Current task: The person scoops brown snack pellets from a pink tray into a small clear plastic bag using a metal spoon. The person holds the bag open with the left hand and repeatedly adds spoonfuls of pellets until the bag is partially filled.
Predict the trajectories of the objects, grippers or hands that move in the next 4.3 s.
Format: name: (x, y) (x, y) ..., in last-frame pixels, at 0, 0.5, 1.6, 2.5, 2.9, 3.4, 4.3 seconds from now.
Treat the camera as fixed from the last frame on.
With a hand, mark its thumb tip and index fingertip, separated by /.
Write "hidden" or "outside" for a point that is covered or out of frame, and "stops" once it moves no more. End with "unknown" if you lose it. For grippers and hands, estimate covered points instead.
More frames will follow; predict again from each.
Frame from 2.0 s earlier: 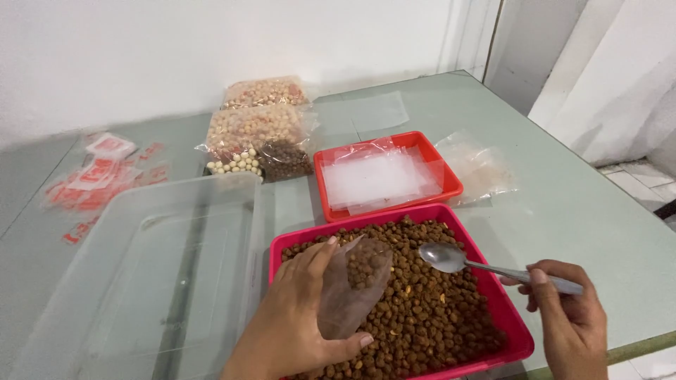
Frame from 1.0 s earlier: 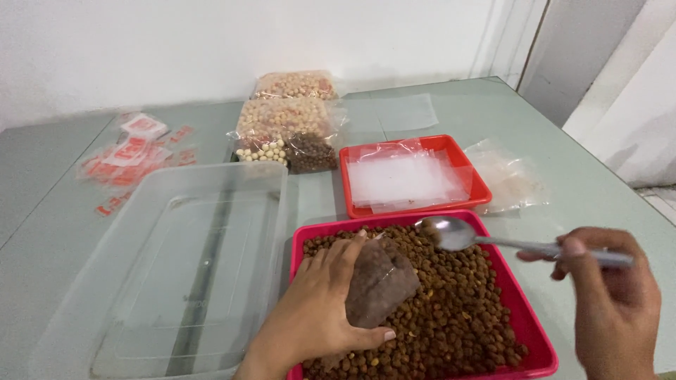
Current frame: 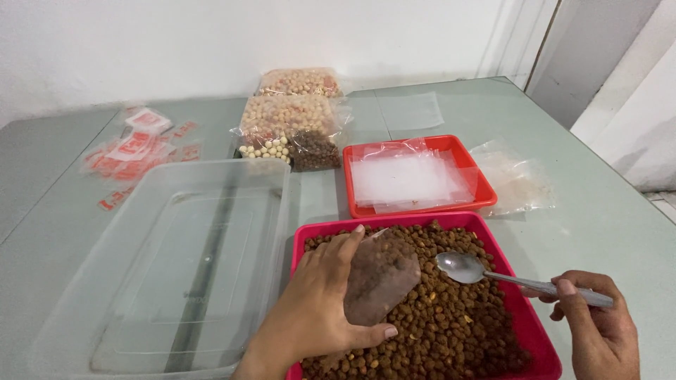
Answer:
metal spoon: (522, 282) (518, 283) (542, 271) (514, 276) (511, 278) (533, 247) (502, 258)
right hand: (565, 279)/(553, 288) (562, 280)/(553, 287) (592, 261)/(585, 270) (555, 273)/(541, 281) (554, 265)/(544, 279) (585, 238)/(578, 245) (541, 260)/(532, 260)

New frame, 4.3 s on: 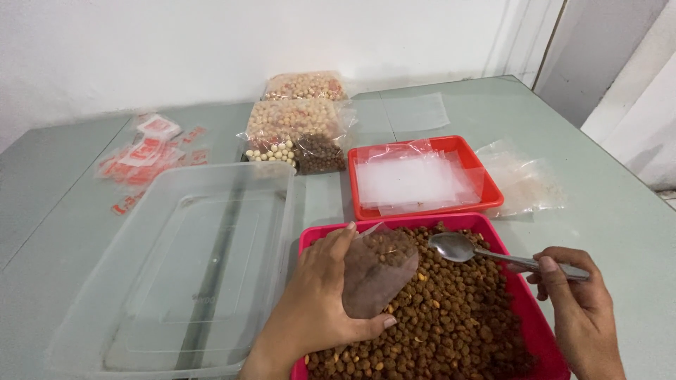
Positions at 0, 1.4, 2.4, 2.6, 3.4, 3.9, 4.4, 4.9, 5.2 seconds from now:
metal spoon: (507, 259) (513, 267) (502, 258) (534, 253) (501, 270) (516, 257) (528, 247) (493, 250) (491, 253)
right hand: (547, 260)/(538, 260) (549, 270)/(541, 272) (548, 265)/(538, 265) (581, 259)/(575, 263) (545, 264)/(537, 271) (562, 249)/(557, 255) (569, 248)/(564, 254) (532, 250)/(519, 253) (528, 251)/(516, 254)

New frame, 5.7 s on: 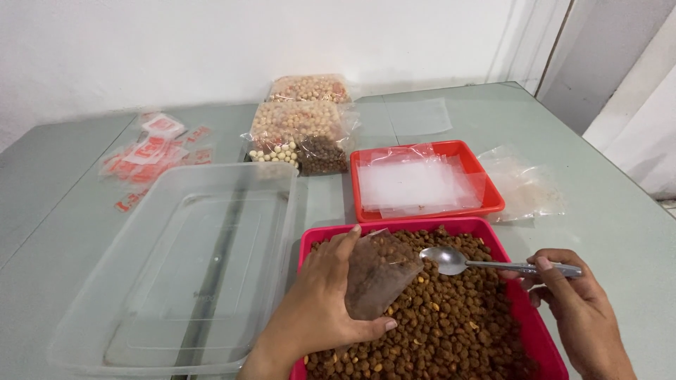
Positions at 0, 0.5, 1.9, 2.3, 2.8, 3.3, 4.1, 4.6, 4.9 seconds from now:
metal spoon: (500, 266) (522, 240) (528, 255) (528, 256) (495, 249) (512, 260) (506, 264) (500, 237) (515, 246)
right hand: (543, 258)/(531, 261) (570, 227)/(561, 235) (571, 250)/(565, 257) (570, 248)/(564, 258) (543, 256)/(536, 256) (547, 261)/(535, 262) (545, 255)/(542, 263) (556, 244)/(545, 248) (546, 252)/(540, 250)

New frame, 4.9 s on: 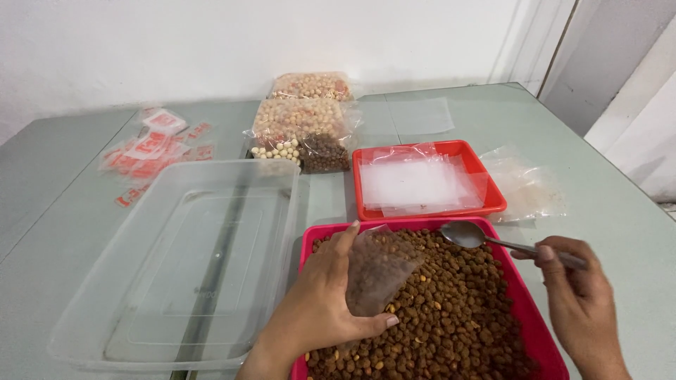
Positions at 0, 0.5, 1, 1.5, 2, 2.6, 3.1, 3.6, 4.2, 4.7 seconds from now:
metal spoon: (513, 246) (505, 235) (497, 233) (505, 217) (511, 240) (501, 248) (513, 232) (526, 241) (506, 251) (498, 253)
right hand: (545, 252)/(539, 250) (530, 246)/(526, 236) (532, 221)/(528, 226) (553, 207)/(545, 220) (542, 236)/(530, 239) (538, 241)/(536, 246) (568, 229)/(562, 242) (553, 243)/(550, 242) (543, 249)/(535, 252) (538, 245)/(528, 250)

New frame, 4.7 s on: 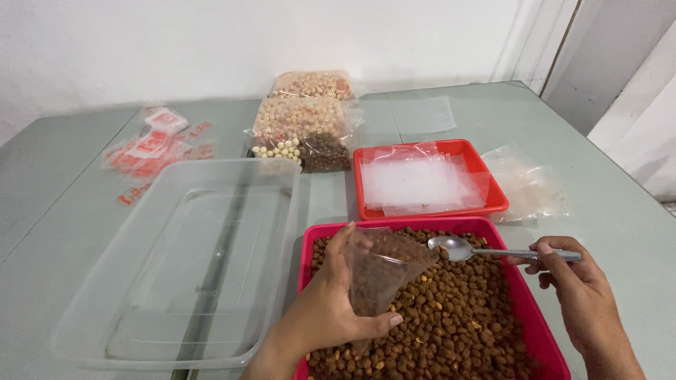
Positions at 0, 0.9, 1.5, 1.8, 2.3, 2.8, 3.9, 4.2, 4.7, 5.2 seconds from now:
metal spoon: (504, 252) (533, 224) (504, 243) (512, 242) (527, 233) (534, 218) (500, 249) (500, 251) (501, 221) (519, 237)
left hand: (398, 321)/(352, 222) (397, 318)/(351, 221) (395, 318)/(351, 221) (395, 319)/(350, 221) (397, 318)/(352, 223) (395, 315)/(352, 221) (396, 315)/(352, 222) (396, 314)/(353, 222) (397, 305)/(346, 221) (392, 300)/(343, 219)
right hand: (544, 245)/(534, 250) (575, 225)/(571, 229) (543, 237)/(536, 242) (551, 237)/(547, 244) (570, 228)/(566, 237) (594, 222)/(583, 226) (538, 241)/(530, 247) (542, 240)/(533, 248) (555, 220)/(551, 226) (547, 240)/(540, 240)

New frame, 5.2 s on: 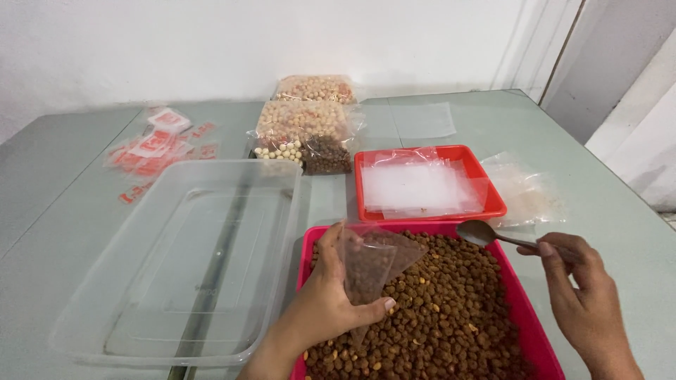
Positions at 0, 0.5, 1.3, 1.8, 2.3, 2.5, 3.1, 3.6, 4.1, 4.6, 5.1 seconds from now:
metal spoon: (518, 243) (495, 250) (515, 216) (515, 228) (506, 258) (498, 256) (494, 261) (513, 251) (476, 225) (505, 250) (500, 254)
right hand: (545, 247)/(539, 246) (531, 245)/(520, 248) (562, 206)/(558, 220) (552, 230)/(544, 232) (541, 251)/(528, 260) (533, 254)/(520, 259) (526, 257)/(509, 266) (554, 244)/(546, 249) (532, 232)/(521, 228) (535, 254)/(528, 249) (536, 250)/(526, 253)

